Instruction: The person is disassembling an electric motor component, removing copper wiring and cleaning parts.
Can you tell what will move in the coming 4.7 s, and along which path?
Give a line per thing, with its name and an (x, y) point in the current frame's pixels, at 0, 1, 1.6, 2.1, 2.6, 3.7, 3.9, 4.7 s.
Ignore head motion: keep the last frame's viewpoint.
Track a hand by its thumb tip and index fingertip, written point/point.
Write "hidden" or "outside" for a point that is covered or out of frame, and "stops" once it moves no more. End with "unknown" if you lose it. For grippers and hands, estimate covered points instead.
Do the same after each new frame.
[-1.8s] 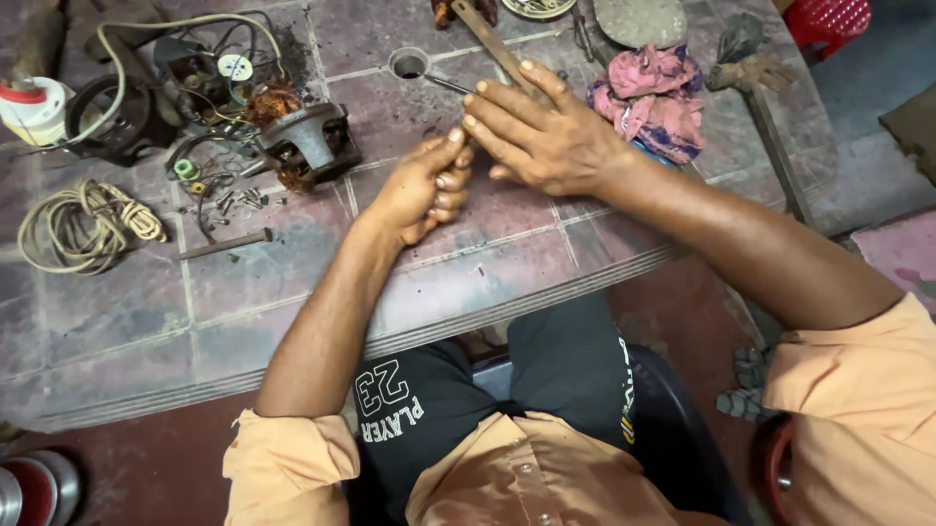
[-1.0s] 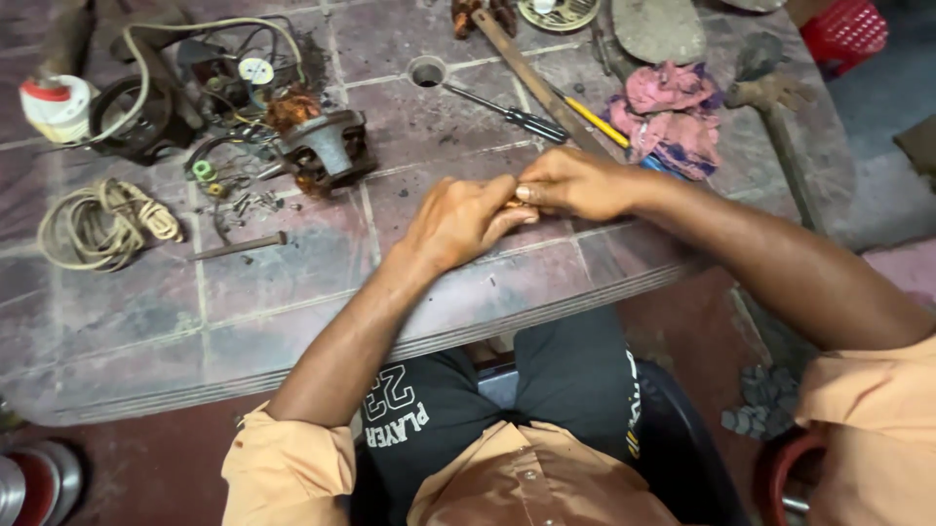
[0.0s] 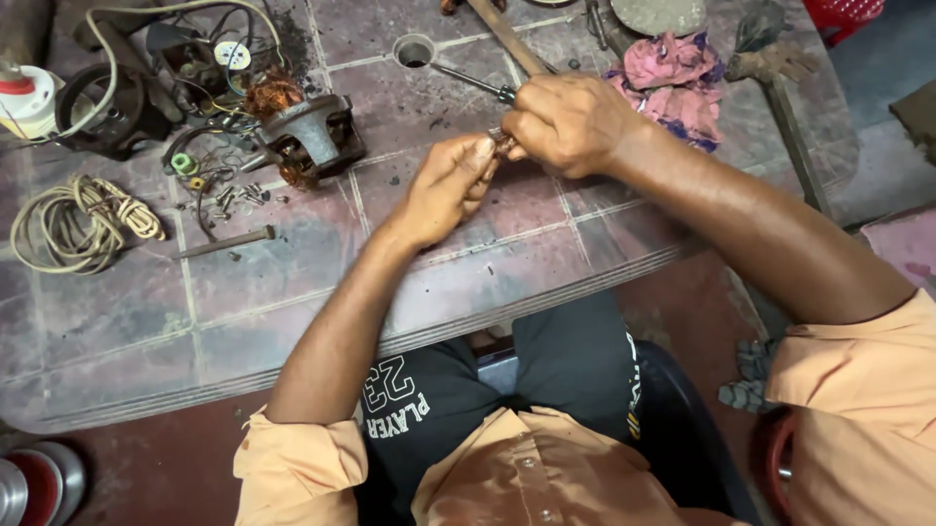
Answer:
twisted copper wire bundle: (502, 143) (453, 128) (456, 131) (464, 138) (472, 143) (489, 102) (491, 109) (495, 118)
left hand: (482, 143)/(482, 178) (429, 114)/(435, 130) (436, 111)/(459, 141) (493, 160)/(485, 170) (461, 127)/(467, 142) (436, 120)/(456, 120) (455, 148)/(449, 123) (442, 138)/(442, 127)
right hand: (509, 156)/(517, 124) (475, 123)/(482, 75) (462, 132)/(458, 83) (500, 178)/(533, 162) (472, 135)/(478, 145) (505, 98)/(494, 80) (509, 107)/(501, 90) (520, 113)/(513, 101)

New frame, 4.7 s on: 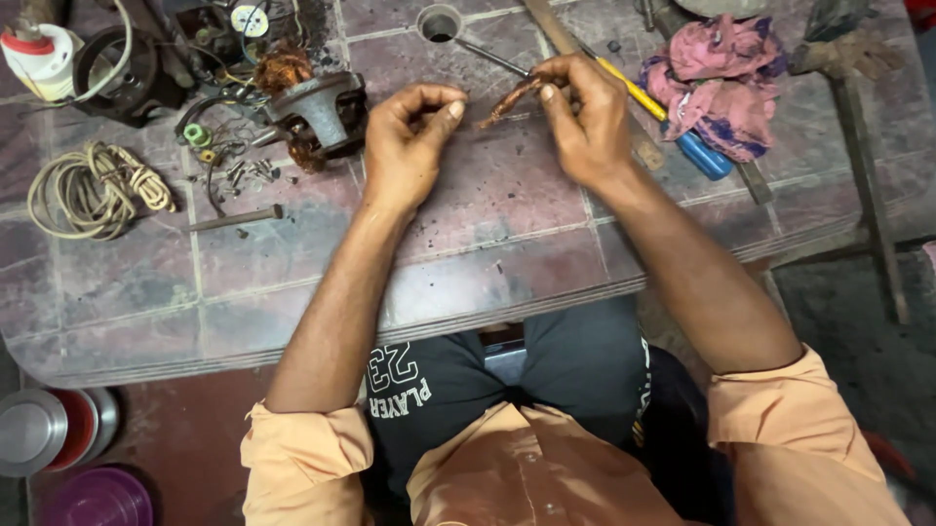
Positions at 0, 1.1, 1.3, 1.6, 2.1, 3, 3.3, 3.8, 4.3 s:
twisted copper wire bundle: (521, 92) (529, 121) (530, 104) (533, 87) (520, 106) (512, 118) (515, 138) (515, 105) (509, 121)
left hand: (461, 112)/(461, 100) (504, 145)/(506, 148) (503, 146)/(502, 155) (494, 130)/(488, 121) (496, 127)/(493, 111) (475, 125)/(481, 113) (489, 130)/(493, 107) (493, 122)/(486, 104) (478, 122)/(469, 124)
right hand: (550, 87)/(543, 73) (518, 126)/(520, 110) (536, 116)/(527, 87) (531, 98)/(537, 94) (543, 107)/(526, 104) (520, 123)/(518, 116) (546, 124)/(529, 129) (543, 102)/(525, 103) (518, 127)/(509, 119)

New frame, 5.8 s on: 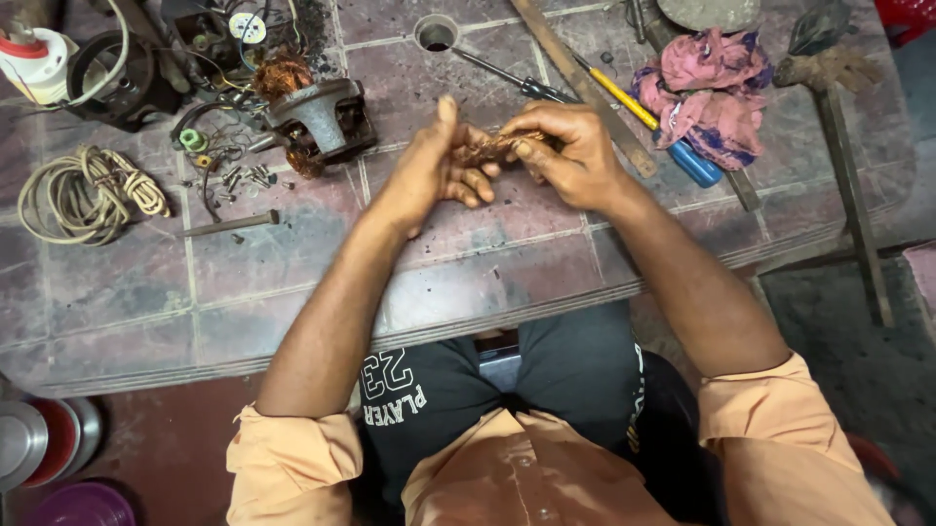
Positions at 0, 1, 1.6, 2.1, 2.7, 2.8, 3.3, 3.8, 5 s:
twisted copper wire bundle: (505, 142) (509, 132) (530, 106) (523, 123) (521, 131) (518, 128) (507, 84) (512, 77) (529, 123)
left hand: (443, 103)/(495, 151) (506, 144)/(471, 145) (461, 104)/(495, 159) (478, 118)/(502, 160) (493, 132)/(497, 146) (494, 129)/(496, 149) (492, 127)/(478, 123) (494, 129)/(482, 118) (506, 156)/(521, 142)
right hand: (515, 142)/(506, 134) (528, 123)/(526, 152) (560, 90)/(553, 114) (546, 108)/(542, 122) (537, 119)/(540, 123) (533, 115)/(539, 118) (538, 131)/(544, 73) (539, 102)/(559, 70) (550, 156)/(544, 178)

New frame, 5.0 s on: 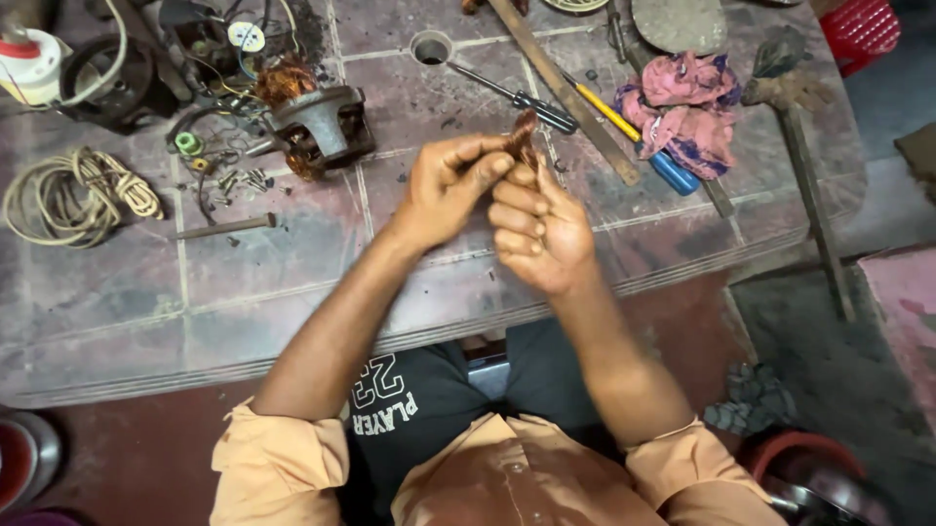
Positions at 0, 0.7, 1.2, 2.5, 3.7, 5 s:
twisted copper wire bundle: (524, 131) (525, 158) (495, 147) (501, 152) (516, 165) (514, 147)
left hand: (502, 162)/(515, 149) (513, 168)/(507, 149) (518, 170)/(489, 81) (489, 135)/(486, 187) (522, 179)/(497, 156) (506, 153)/(479, 149)
right hand: (542, 163)/(538, 182) (540, 135)/(538, 159) (533, 151)/(527, 156) (516, 167)/(540, 162) (540, 157)/(520, 194) (532, 113)/(512, 155)

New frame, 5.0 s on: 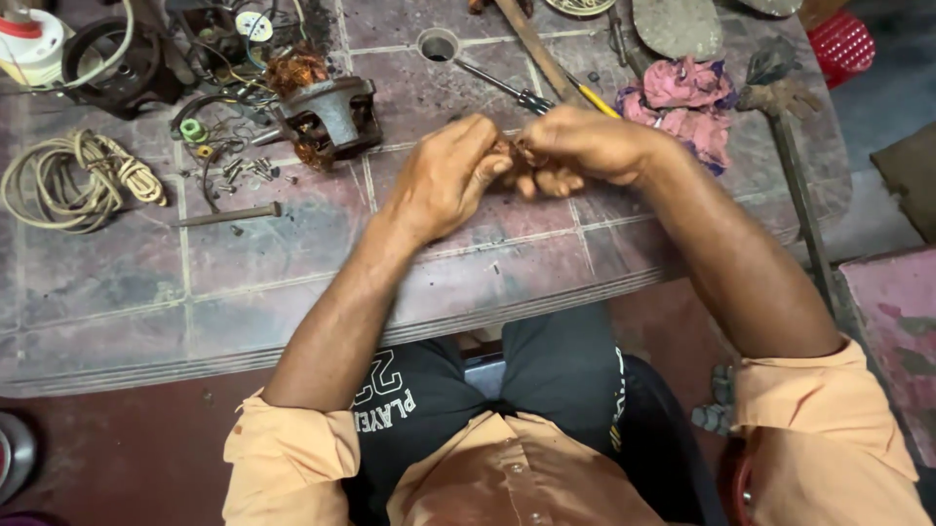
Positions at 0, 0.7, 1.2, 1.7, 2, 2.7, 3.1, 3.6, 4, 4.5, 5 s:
twisted copper wire bundle: (516, 153) (509, 167) (506, 142) (505, 140) (530, 169) (500, 157) (509, 170) (501, 146) (528, 164) (514, 150) (462, 140)
left hand: (510, 158)/(483, 153) (514, 175)/(489, 163) (471, 131)/(482, 167) (474, 130)/(477, 153) (509, 170)/(497, 170) (484, 144)/(495, 174) (499, 151)/(499, 168) (481, 135)/(478, 141) (514, 177)/(484, 163) (489, 141)/(525, 126) (447, 110)/(465, 118)
right hand: (535, 121)/(512, 162) (533, 178)/(552, 193) (502, 167)/(541, 150) (529, 117)/(522, 142) (538, 149)/(522, 203) (505, 174)/(509, 189) (499, 196)/(511, 173) (488, 166)/(501, 128) (545, 130)/(533, 177) (539, 132)/(532, 177) (468, 144)/(471, 157)

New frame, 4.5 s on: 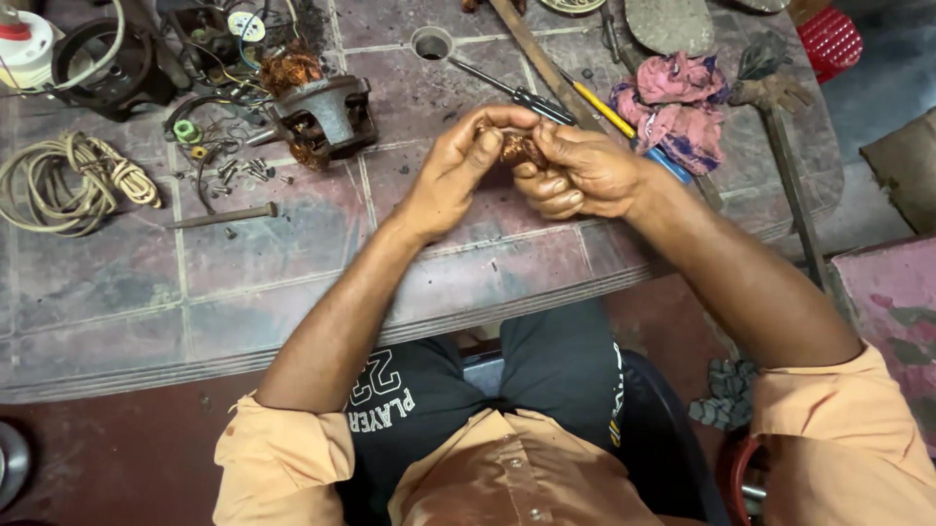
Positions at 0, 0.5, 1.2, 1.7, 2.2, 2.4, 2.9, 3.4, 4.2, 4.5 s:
twisted copper wire bundle: (518, 148) (465, 138) (474, 143) (474, 140) (423, 152) (434, 159) (510, 120) (520, 117) (535, 113) (544, 122)
left hand: (494, 139)/(529, 124) (450, 108)/(468, 117) (451, 100)/(465, 106) (433, 98)/(458, 88) (390, 98)/(414, 132) (409, 96)/(423, 150) (389, 106)/(475, 74) (374, 96)/(449, 78) (396, 96)/(467, 98) (401, 96)/(466, 104)
right hand: (543, 130)/(536, 175) (471, 142)/(473, 155) (460, 159)/(466, 167) (466, 159)/(476, 147) (471, 151)/(481, 139) (496, 112)/(498, 112) (487, 128)/(484, 85) (612, 55)/(581, 105) (543, 88)/(517, 63) (561, 59)/(532, 94)

